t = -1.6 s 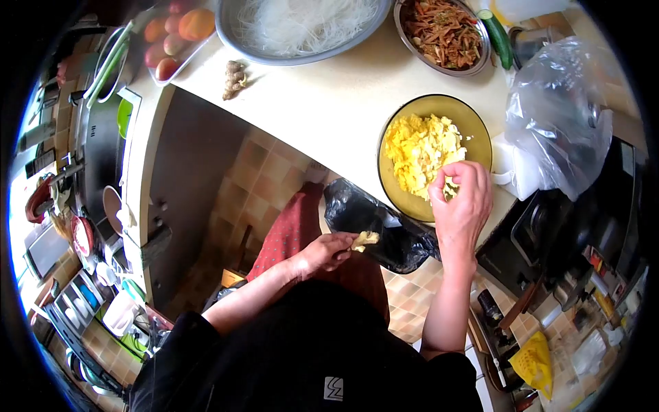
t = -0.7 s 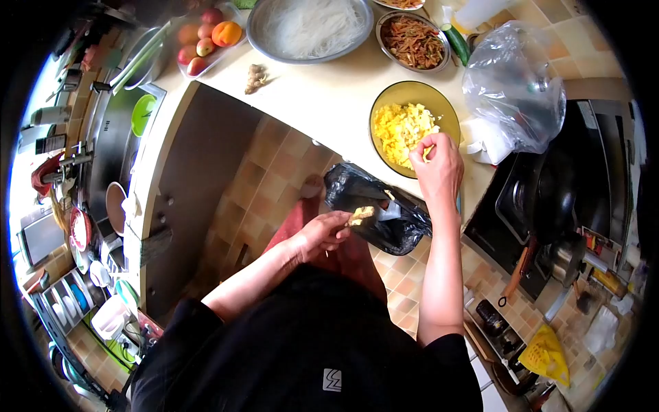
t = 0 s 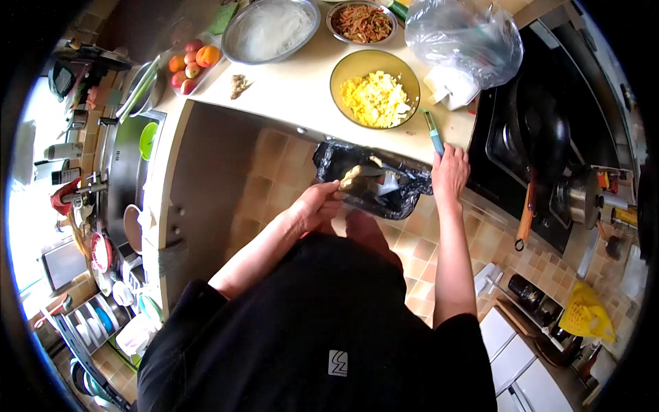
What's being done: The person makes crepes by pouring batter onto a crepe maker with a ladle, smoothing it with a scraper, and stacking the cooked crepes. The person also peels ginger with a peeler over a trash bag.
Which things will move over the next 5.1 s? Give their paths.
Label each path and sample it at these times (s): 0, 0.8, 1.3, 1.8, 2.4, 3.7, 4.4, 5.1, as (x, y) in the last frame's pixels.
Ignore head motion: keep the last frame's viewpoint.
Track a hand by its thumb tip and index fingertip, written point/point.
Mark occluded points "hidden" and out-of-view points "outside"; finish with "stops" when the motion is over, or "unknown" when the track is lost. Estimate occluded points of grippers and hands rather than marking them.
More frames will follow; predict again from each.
partly peeled ginger piece: (349, 177) (348, 188) (349, 193) (357, 189) (360, 188) (356, 182) (361, 186) (354, 193)
teal peeler: (433, 134) (360, 195) (363, 195) (379, 193) (387, 189) (389, 184) (387, 185) (377, 190)
left hand: (337, 183)/(347, 188) (339, 186)/(345, 195) (345, 192)/(347, 204) (348, 194)/(345, 186) (350, 196)/(348, 185) (348, 181)/(355, 189) (361, 184)/(369, 190) (349, 193)/(351, 194)
right hand: (439, 154)/(448, 148) (367, 213)/(370, 211) (368, 211)/(375, 207) (383, 205)/(389, 201) (388, 199)/(395, 200) (385, 197)/(392, 196) (372, 198)/(369, 201) (379, 200)/(385, 202)

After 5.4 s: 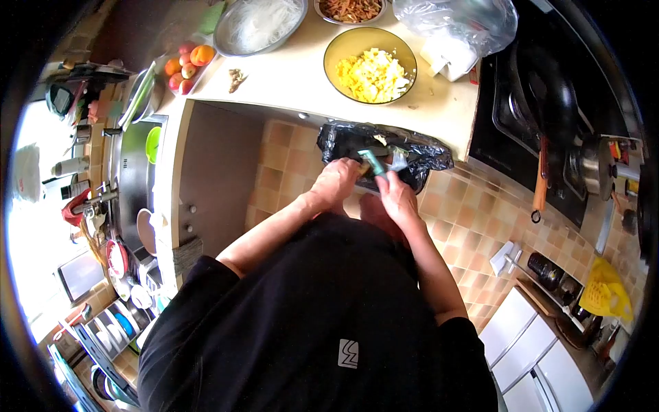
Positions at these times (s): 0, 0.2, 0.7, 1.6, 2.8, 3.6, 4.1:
teal peeler: (374, 165) (368, 167) (380, 161) (393, 163) (375, 161) (380, 157) (387, 164)
left hand: (354, 176)/(353, 167) (355, 171)/(352, 165) (358, 174)/(355, 166) (359, 161)/(359, 161) (355, 161)/(353, 166) (358, 161)/(369, 168) (359, 167)/(358, 176)
right hand: (380, 178)/(388, 179) (374, 181)/(382, 184) (383, 176)/(390, 178) (396, 174)/(403, 179) (380, 174)/(388, 179) (384, 171)/(390, 176) (388, 175)/(396, 180)

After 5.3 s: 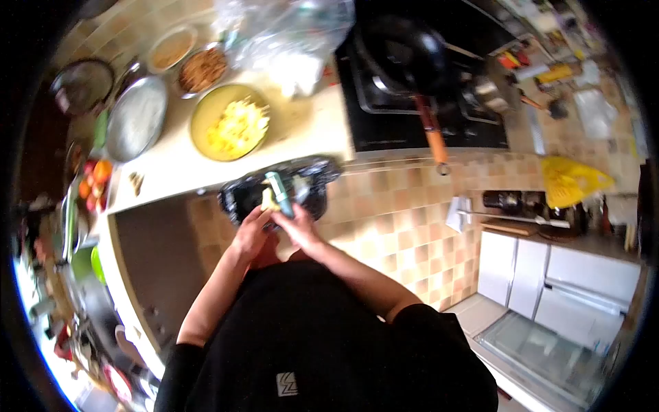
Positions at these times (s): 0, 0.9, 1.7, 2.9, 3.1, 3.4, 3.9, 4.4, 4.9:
partly peeled ginger piece: (268, 201) hidden (265, 208) (267, 205) (260, 208) (262, 212) (261, 213) (263, 211) (266, 202)
teal peeler: (280, 195) (274, 208) (277, 201) (280, 201) (284, 198) (287, 197) (277, 205) (276, 199) (291, 190)
left hand: (271, 211)/(277, 207) (264, 214)/(258, 211) (267, 231)/(262, 208) (267, 208)/(271, 215) (259, 210)/(263, 215) (262, 214)/(260, 220) (264, 212)/(259, 219) (265, 210)/(265, 218) (267, 211)/(263, 209)
right hand: (275, 214)/(281, 209) (282, 221)/(291, 219) (283, 212)/(293, 218) (286, 213)/(297, 213) (290, 209)/(301, 211) (291, 208)/(302, 209) (287, 217)/(296, 214) (287, 213)/(296, 210) (297, 203)/(307, 201)

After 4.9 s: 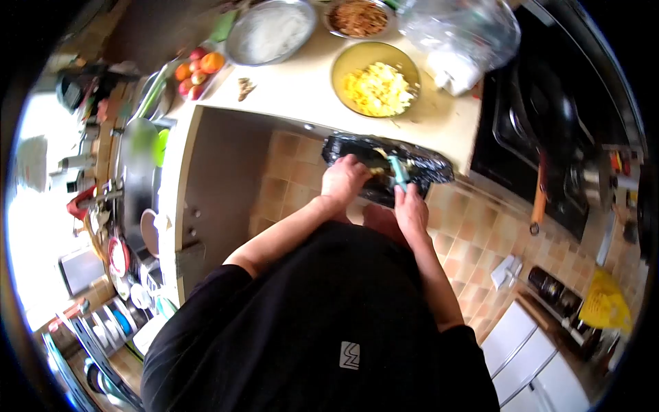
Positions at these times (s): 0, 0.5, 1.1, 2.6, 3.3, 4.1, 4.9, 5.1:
partly peeled ginger piece: (375, 171) (287, 105) (279, 75) hidden hidden hidden hidden hidden
teal peeler: (398, 172) (384, 179) (425, 130) hidden hidden hidden hidden hidden
white plastic scraper: hidden hidden hidden (170, 322) (170, 322) (167, 308) outside outside
left hand: (370, 180)/(366, 175) (289, 112)/(283, 113) (283, 137)/(273, 121) (379, 368)/(382, 366) (394, 357)/(395, 356) (399, 355)/(407, 351) (387, 354)/(390, 349) (378, 365)/(379, 361)
right hand: (399, 187)/(407, 190) (386, 192)/(396, 195) (426, 141)/(436, 131) (327, 323)/(326, 312) (207, 333)/(202, 327) (164, 296)/(164, 289) (219, 396)/(219, 392) outside/(250, 409)

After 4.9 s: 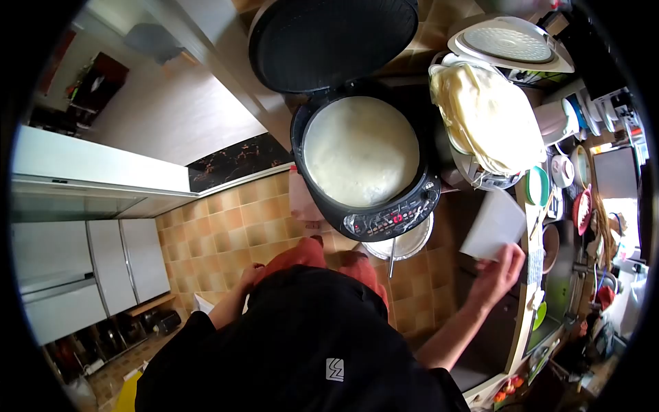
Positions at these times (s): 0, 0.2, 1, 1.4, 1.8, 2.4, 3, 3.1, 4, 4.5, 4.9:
white plastic scraper: (494, 226) (420, 193) (398, 171) (393, 171) (392, 193) (428, 201) (536, 196) (538, 186) stops
left hand: (264, 267)/(264, 268) (261, 250)/(262, 248) (249, 253)/(252, 254) (249, 245)/(253, 244) (251, 250)/(255, 249) (235, 202)/(230, 195) (285, 203)/(279, 189) (283, 209)/(276, 196) (411, 175)/(405, 172) (407, 169)/(404, 166) (385, 155)/(381, 152)
right hand: (509, 247)/(507, 244) (441, 198)/(443, 200) (426, 175)/(429, 178) (418, 168)/(423, 169) (422, 183)/(424, 187) (454, 207)/(452, 209) (537, 215)/(536, 211) (538, 205)/(535, 200) (463, 293)/(461, 292) (468, 281)/(466, 280) (431, 220)/(440, 208)

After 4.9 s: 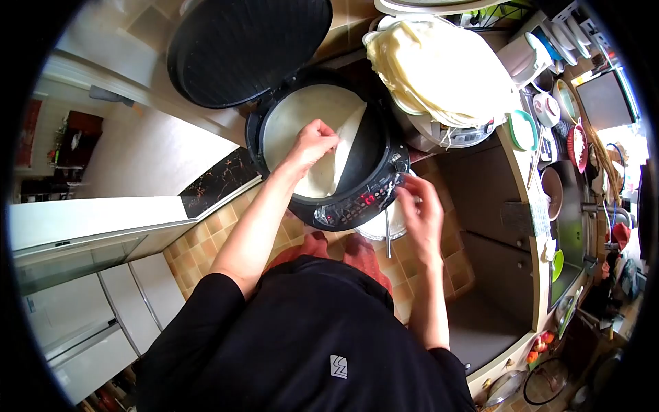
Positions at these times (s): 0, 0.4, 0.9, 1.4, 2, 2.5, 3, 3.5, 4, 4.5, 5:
thin round crepe: (314, 137) (308, 140) (278, 179) (510, 52) (453, 70) (445, 74) stops
steel batter bowl: (384, 214) (384, 214) (384, 214) (384, 214) (384, 214) (384, 214) (383, 201) (381, 220) (308, 279) (231, 295) (216, 284)
metal ladle: (387, 229) (387, 229) (387, 229) (387, 229) (387, 229) (387, 229) (387, 229) (387, 241) (323, 297) (236, 314) (199, 310)
left hand: (338, 139)/(334, 137) (313, 135)/(316, 116) (238, 165)/(237, 118) outside (416, 86)/(426, 80) (328, 255)/(342, 249) (298, 277)/(298, 269) (284, 300)/(281, 291) (266, 301)/(273, 297) (234, 329)/(238, 321) (220, 326)/(219, 313)
right hand: (398, 194)/(407, 180) (340, 143)/(343, 143) (278, 180)/(267, 157) unknown

